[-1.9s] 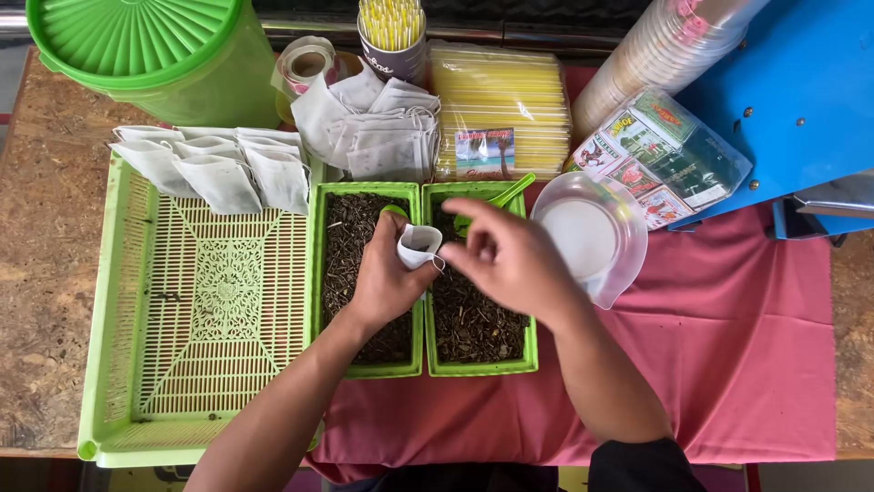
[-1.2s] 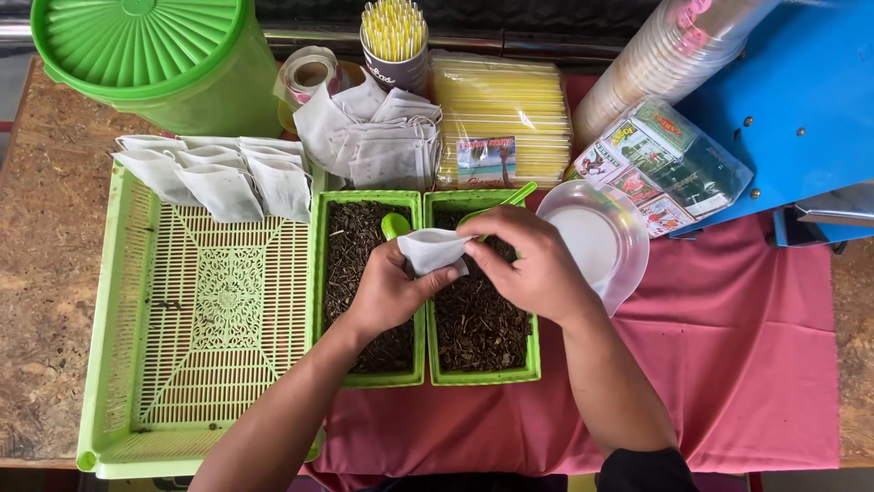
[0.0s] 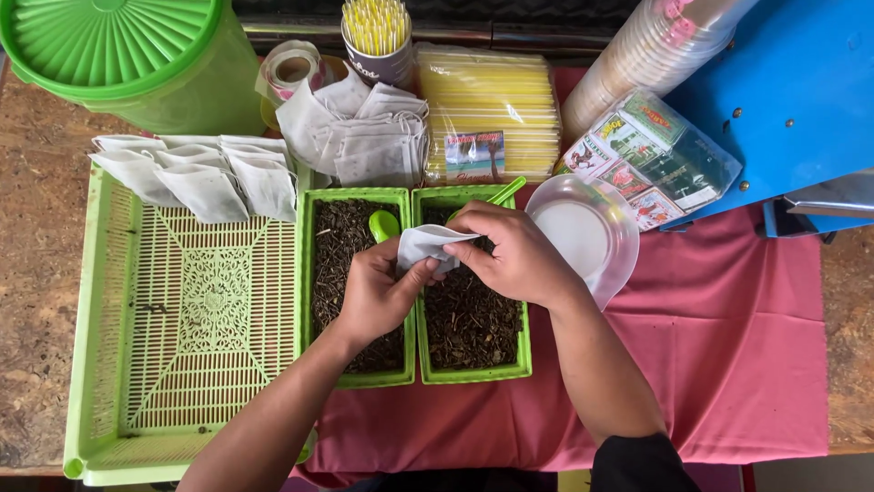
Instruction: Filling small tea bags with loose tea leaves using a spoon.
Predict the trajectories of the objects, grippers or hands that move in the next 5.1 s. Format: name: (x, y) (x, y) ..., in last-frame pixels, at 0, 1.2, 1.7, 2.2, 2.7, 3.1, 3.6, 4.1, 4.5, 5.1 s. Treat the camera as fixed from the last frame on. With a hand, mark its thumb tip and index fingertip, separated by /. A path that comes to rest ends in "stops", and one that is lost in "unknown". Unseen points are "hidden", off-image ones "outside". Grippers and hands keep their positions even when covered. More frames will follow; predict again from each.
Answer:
white drawstring tea bag: (430, 247) (428, 232) (429, 235) (425, 229) (441, 215) (395, 224) (402, 231) (416, 232) (419, 235) (422, 235)
left hand: (436, 257)/(431, 262) (430, 253)/(425, 244) (435, 258)/(429, 250) (428, 253)/(422, 243) (426, 250)/(391, 243) (439, 260)/(422, 219) (433, 264)/(425, 235) (435, 258)/(429, 254) stops
right hand: (449, 242)/(446, 240) (473, 215)/(465, 213) (464, 242)/(459, 212) (445, 243)/(447, 231) (454, 223)/(455, 222) (423, 256)/(414, 237) (439, 233)/(434, 219) (447, 226)/(445, 228) (440, 235)/(442, 233) (436, 235)/(444, 240)

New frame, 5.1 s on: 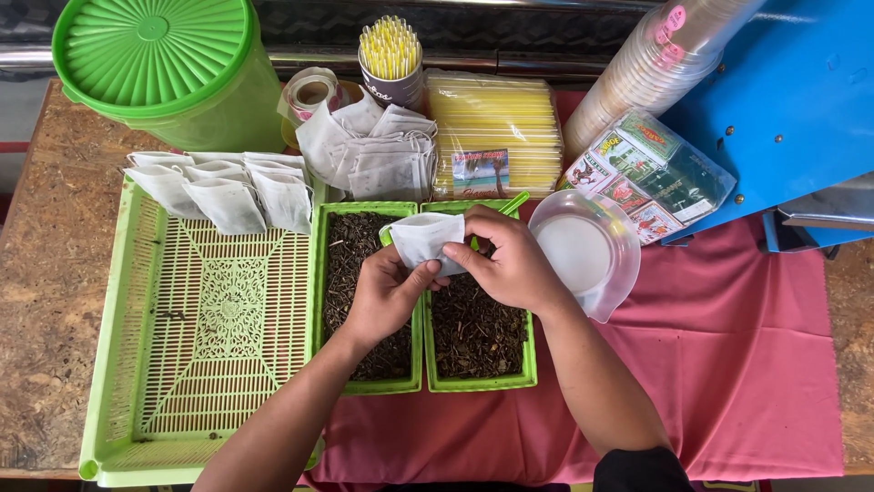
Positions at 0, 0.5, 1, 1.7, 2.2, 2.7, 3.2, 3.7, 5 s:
white drawstring tea bag: (429, 242) (436, 243) (440, 254) (443, 248) (445, 246) (520, 248) (570, 252) (559, 236) (555, 230)
left hand: (440, 261)/(438, 265) (431, 254)/(432, 259) (440, 263)/(430, 273) (446, 269)/(438, 269) (452, 267)/(448, 261) (535, 277)/(526, 268) (570, 270)/(561, 258) (563, 255)/(556, 246) (564, 250)/(553, 245)
right hand: (442, 241)/(449, 245) (441, 244)/(446, 250) (442, 252)/(450, 254) (451, 237)/(444, 213) (467, 233)/(464, 196) (613, 253)/(617, 243) (646, 319)/(632, 337) (582, 331)/(577, 318) (617, 333)/(606, 321)

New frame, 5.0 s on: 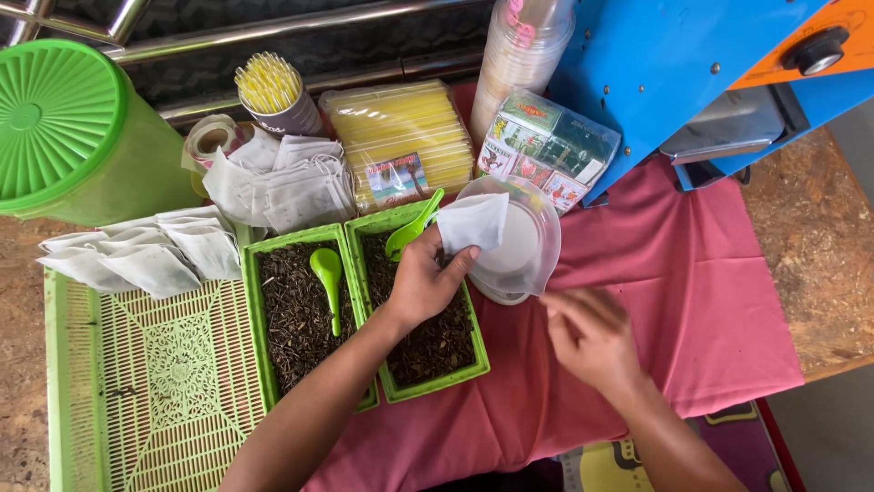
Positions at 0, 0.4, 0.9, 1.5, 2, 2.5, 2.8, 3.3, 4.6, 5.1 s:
white drawstring tea bag: (472, 224) (474, 214) (484, 205) (495, 208) (475, 202) stops
left hand: (480, 242)/(471, 240) (481, 232)/(475, 228) (480, 226)/(471, 216) (477, 218)/(472, 214) (476, 227)/(453, 184) (421, 260)/(418, 260) (411, 267)/(406, 270) (413, 267)/(406, 268) (408, 264)/(401, 272) (408, 265)/(403, 275)
right hand: (553, 308)/(539, 299) (513, 213)/(513, 202) (515, 197)/(512, 196) (519, 196)/(524, 198) (508, 194)/(509, 161) (419, 258)/(419, 251) (408, 266)/(405, 264) (403, 264)/(400, 249) stops

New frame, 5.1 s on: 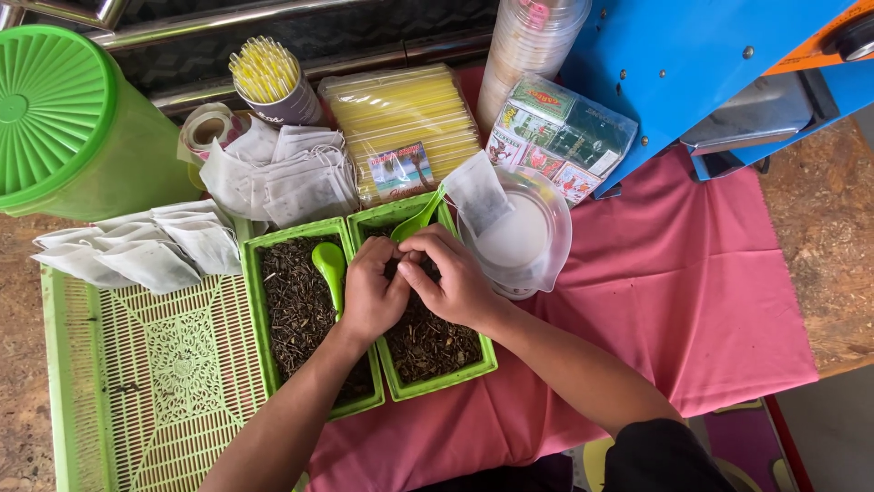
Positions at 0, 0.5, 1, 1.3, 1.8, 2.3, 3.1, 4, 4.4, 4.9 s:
white drawstring tea bag: (477, 193) (477, 193) (477, 193) (477, 193) (477, 193) (477, 193) (480, 186) (482, 208) stops
left hand: (409, 256)/(405, 266) (411, 257)/(406, 267) (411, 258)/(406, 270) (412, 258)/(406, 270) (412, 259)/(406, 271) (415, 258)/(410, 269) (475, 205)/(466, 195) (466, 227)/(482, 202) (474, 235)/(488, 210) (435, 229)/(460, 178)
right hand: (403, 259)/(400, 247) (405, 260)/(401, 248) (406, 261)/(403, 251) (405, 262)/(403, 251) (406, 262)/(403, 251) (411, 262)/(407, 254) (498, 207)/(495, 188) (495, 208)/(504, 197) (489, 206)/(488, 193) (505, 192)/(495, 188)

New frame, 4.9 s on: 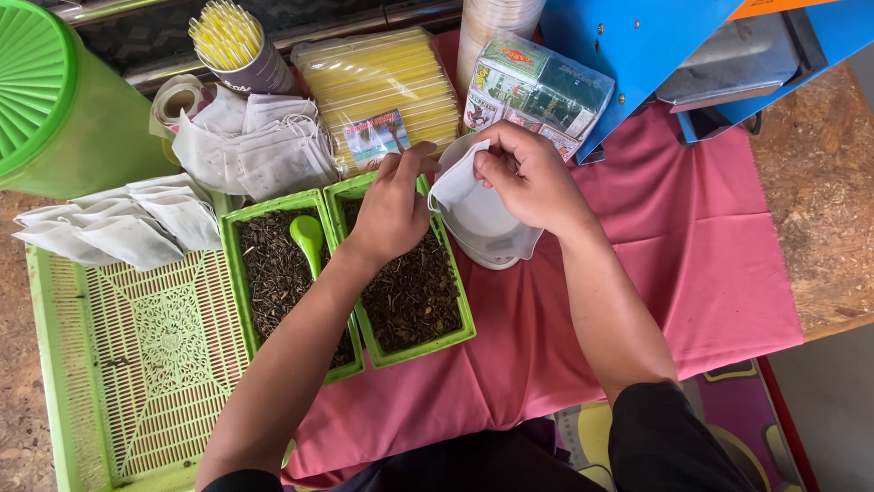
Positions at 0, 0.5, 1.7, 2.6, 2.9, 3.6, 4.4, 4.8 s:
white drawstring tea bag: (457, 178) (458, 172) (472, 146) (477, 153) (474, 160) (481, 166) (450, 188) (333, 211)
left hand: (411, 198)/(433, 143) (410, 191)/(428, 148) (449, 154)/(456, 161) (482, 187)/(455, 129) (477, 188)/(466, 167) (496, 190)/(481, 185) (455, 203)/(455, 207) (341, 223)/(336, 218)
right hand: (478, 157)/(468, 152) (482, 152)/(470, 149) (533, 129)/(519, 114) (495, 156)/(495, 155) (486, 173)/(490, 159) (485, 171)/(497, 163) (464, 193)/(472, 182) (366, 216)/(374, 216)

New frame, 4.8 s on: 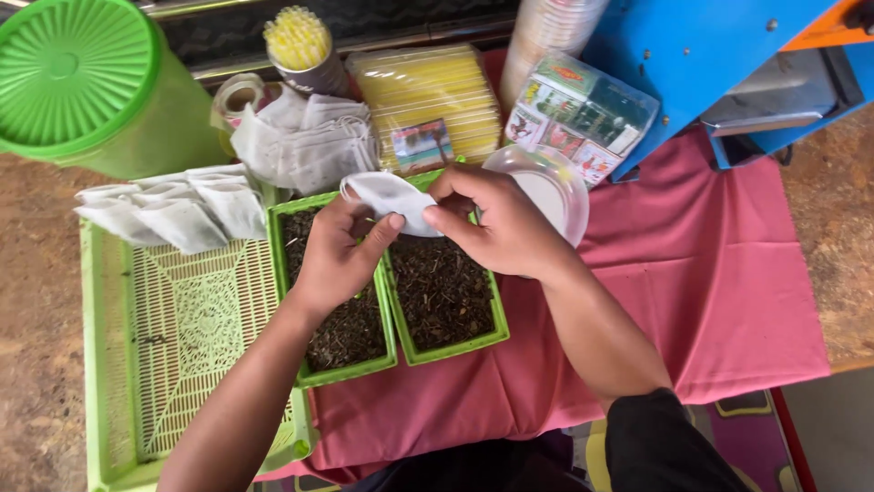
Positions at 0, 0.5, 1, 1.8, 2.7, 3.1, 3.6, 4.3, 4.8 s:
white drawstring tea bag: (395, 202) (330, 211) (354, 218) (340, 212) (339, 212) (351, 212) (352, 214) (310, 194) (131, 233)
left hand: (395, 216)/(390, 212) (364, 250)/(356, 225) (376, 234)/(374, 230) (345, 225)/(349, 230) (350, 228)/(352, 232) (353, 230)/(355, 233) (360, 230)/(362, 238) (313, 222)/(303, 206) (144, 257)/(111, 250)
right hand: (427, 208)/(434, 209) (344, 253)/(336, 242) (378, 215)/(374, 196) (354, 247)/(364, 123) (382, 210)/(371, 160) (382, 221)/(368, 163) (369, 233)/(365, 135) (326, 197)/(329, 193) (160, 234)/(162, 231)

